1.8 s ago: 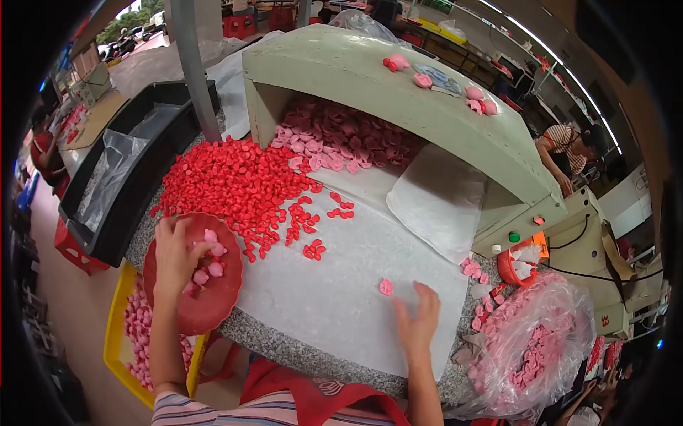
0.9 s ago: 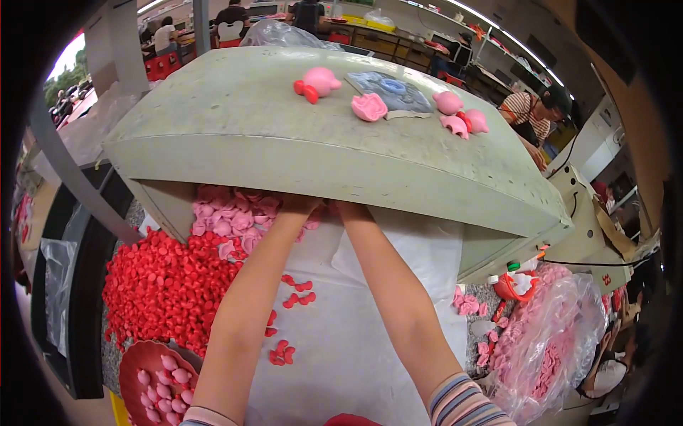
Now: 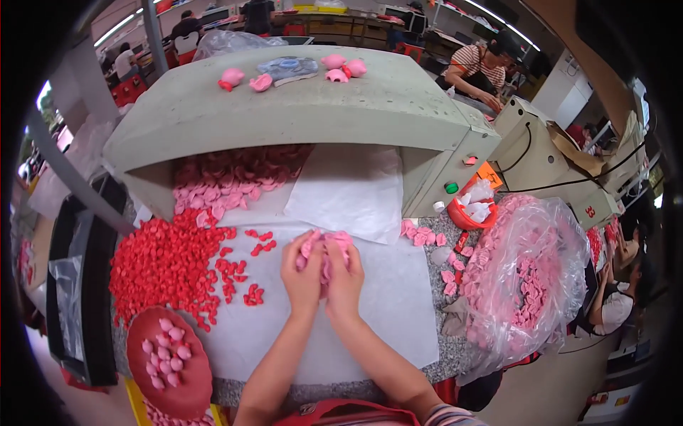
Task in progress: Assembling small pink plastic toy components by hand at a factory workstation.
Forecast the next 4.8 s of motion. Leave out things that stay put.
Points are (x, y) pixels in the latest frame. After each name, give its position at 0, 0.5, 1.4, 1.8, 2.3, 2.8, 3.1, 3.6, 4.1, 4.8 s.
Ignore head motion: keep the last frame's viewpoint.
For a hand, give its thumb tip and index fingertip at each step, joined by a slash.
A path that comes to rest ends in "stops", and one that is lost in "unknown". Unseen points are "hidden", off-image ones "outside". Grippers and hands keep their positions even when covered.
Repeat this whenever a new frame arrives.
handful of pink plastic shells: (323, 251) (333, 293) (316, 311) stops
red plastic toy feet: hidden hidden (250, 279) (275, 329) (306, 339) (332, 309) (314, 328) (325, 328) (315, 346) (320, 338)
pink plastic toy shell: hidden hidden hidden hidden hidden (308, 290) (318, 319) (321, 325) (317, 336) (316, 331)
left hand: (316, 244)/(313, 231) (343, 313)/(338, 288) (246, 275)/(246, 260) (274, 323)/(283, 303) (301, 323)/(313, 326) (303, 289)/(300, 284) (313, 314)/(319, 308) (312, 326)/(321, 318) (312, 335)/(313, 327) (322, 339)/(314, 327)
right hand: (332, 243)/(334, 236) (359, 300)/(358, 284) (350, 288)/(347, 279) (313, 289)/(316, 279) (320, 336)/(315, 324) (337, 311)/(333, 294) (329, 328)/(322, 313) (330, 334)/(331, 319) (316, 344)/(325, 330) (321, 334)/(325, 324)

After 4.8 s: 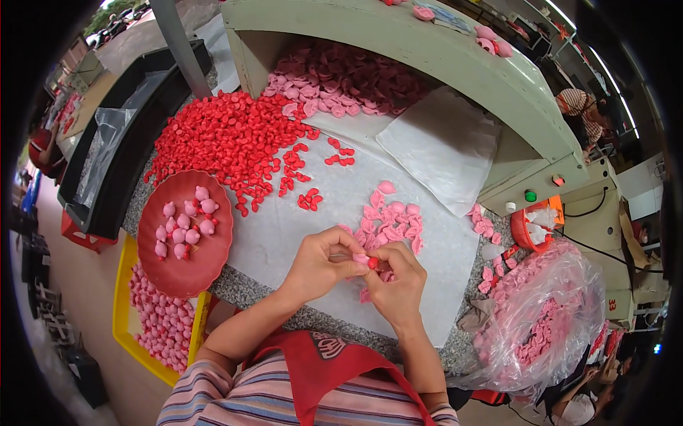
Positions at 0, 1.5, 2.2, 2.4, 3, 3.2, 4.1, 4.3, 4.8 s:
red plastic toy feet: (372, 262) hidden (449, 112) stops
red plastic toy feet: hidden hidden (337, 158) (349, 146) (417, 228) (405, 239) (413, 242) (406, 245) (402, 250)
pink plastic toy shell: hidden hidden hidden hidden (386, 207) (386, 228) (398, 242) (393, 243) (390, 247)
left hand: (362, 269)/(361, 254) (447, 117)/(447, 108) (312, 145)/(312, 140) (320, 156)/(320, 151) (388, 210)/(386, 204) (386, 221)/(391, 220) (389, 242)/(400, 237) (386, 246)/(395, 231) (383, 246)/(388, 242)
right hand: (363, 264)/(373, 256) (424, 182)/(438, 166) (343, 162)/(342, 155) (351, 157)/(355, 154) (425, 229)/(420, 217) (401, 250)/(406, 229) (394, 254)/(408, 244) (386, 256)/(402, 247) (385, 256)/(403, 245)

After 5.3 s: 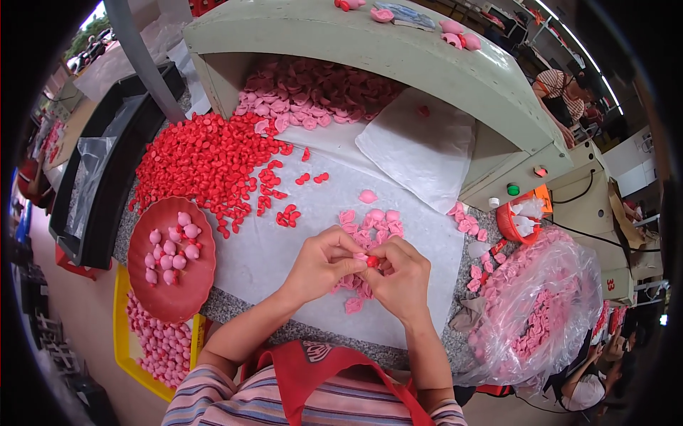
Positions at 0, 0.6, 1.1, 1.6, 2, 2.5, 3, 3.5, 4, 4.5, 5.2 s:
red plastic toy feet: (371, 261) (377, 258) (422, 117) (415, 121) stops
red plastic toy feet: hidden hidden hidden (313, 177) (368, 172) (409, 242) (360, 286) (351, 291) (357, 284) (356, 288) (369, 281)
pink plastic toy shell: hidden hidden hidden hidden hidden hidden (343, 281) (344, 283) (349, 278) (347, 281) (357, 276)
left hand: (361, 263)/(359, 254) (367, 258)/(366, 251) (415, 122)/(419, 120) (288, 131)/(286, 119) (320, 183)/(320, 173) (382, 199)/(382, 194) (324, 274)/(344, 263) (339, 287)/(351, 271) (349, 285)/(353, 273) (349, 287)/(351, 278) (360, 280)/(359, 272)
right hand: (363, 265)/(372, 255) (367, 260)/(377, 250) (405, 234)/(422, 213) (309, 183)/(322, 177) (365, 177)/(365, 170) (415, 236)/(414, 227) (367, 288)/(369, 268) (355, 301)/(358, 281) (355, 297)/(363, 283) (347, 296)/(359, 284) (355, 285)/(371, 276)

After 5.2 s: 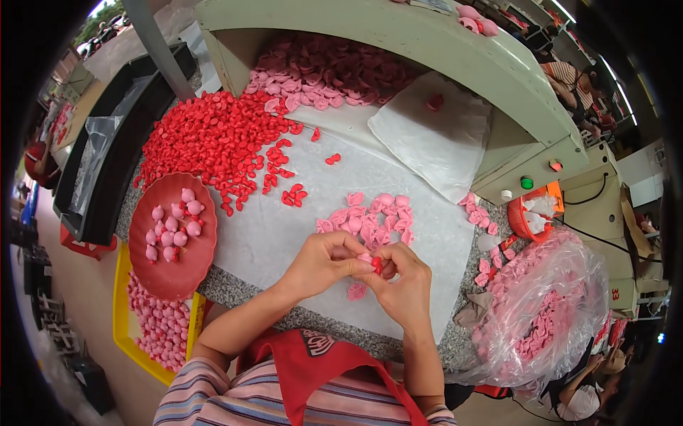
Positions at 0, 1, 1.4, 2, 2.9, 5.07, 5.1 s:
red plastic toy feet: (376, 263) (430, 114) stops
red plastic toy feet: (333, 159) (348, 162) (354, 163) (348, 252) (363, 264) (418, 110) (419, 110)
pink plastic toy shell: hidden hidden hidden (342, 248) (352, 258) hidden hidden
left hand: (367, 263)/(366, 255) (370, 97)/(367, 88) (311, 215)/(310, 199) (341, 250)/(349, 228) (351, 268)/(353, 252) (416, 116)/(415, 111) (416, 114)/(416, 109)
right hand: (361, 268)/(379, 259) (356, 196)/(358, 183) (354, 159)/(355, 158) (357, 256)/(354, 235) (354, 273)/(364, 256) (423, 231)/(449, 204) (421, 232)/(444, 208)

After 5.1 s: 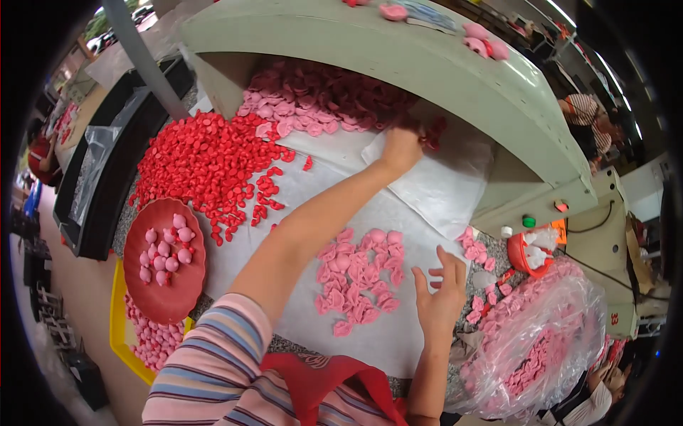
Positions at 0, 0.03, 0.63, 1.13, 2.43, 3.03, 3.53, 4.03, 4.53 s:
red plastic toy feet: (307, 163) (307, 163) (315, 160) (367, 277) (362, 310) (361, 315) (418, 259) (430, 152) (430, 152)
pink plastic toy shell: hidden hidden hidden (343, 247) (347, 304) (351, 303) (411, 251) (428, 156) (428, 156)
left hand: (421, 144)/(420, 139) (421, 142)/(421, 137) (288, 235)/(287, 225) (341, 252)/(343, 242) (344, 308)/(360, 282) (353, 305)/(358, 297) (409, 252)/(410, 245) (402, 139)/(405, 129) (304, 229)/(304, 219)
right hand: (417, 270)/(447, 246) (416, 272)/(441, 249) (314, 164)/(330, 157) (379, 273)/(372, 267) (356, 316)/(365, 295) (348, 312)/(367, 310) (405, 261)/(424, 253) (351, 245)/(351, 233) (313, 216)/(315, 211)

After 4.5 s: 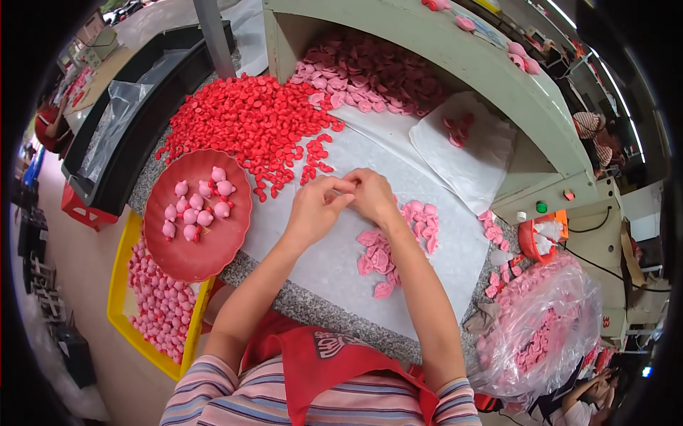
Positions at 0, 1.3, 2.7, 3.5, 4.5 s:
red plastic toy feet: hidden (438, 245) (431, 269) (424, 269) (490, 191)
pink plastic toy shell: hidden (419, 237) (420, 264) (414, 261) (485, 190)
left hand: (347, 193)/(348, 184) (399, 248)/(409, 224) (395, 272)/(402, 258) (396, 263)/(400, 254) (472, 193)/(471, 187)
right hand: (351, 185)/(351, 181) (414, 258)/(427, 240) (396, 279)/(416, 267) (397, 270)/(412, 263) (459, 227)/(493, 211)

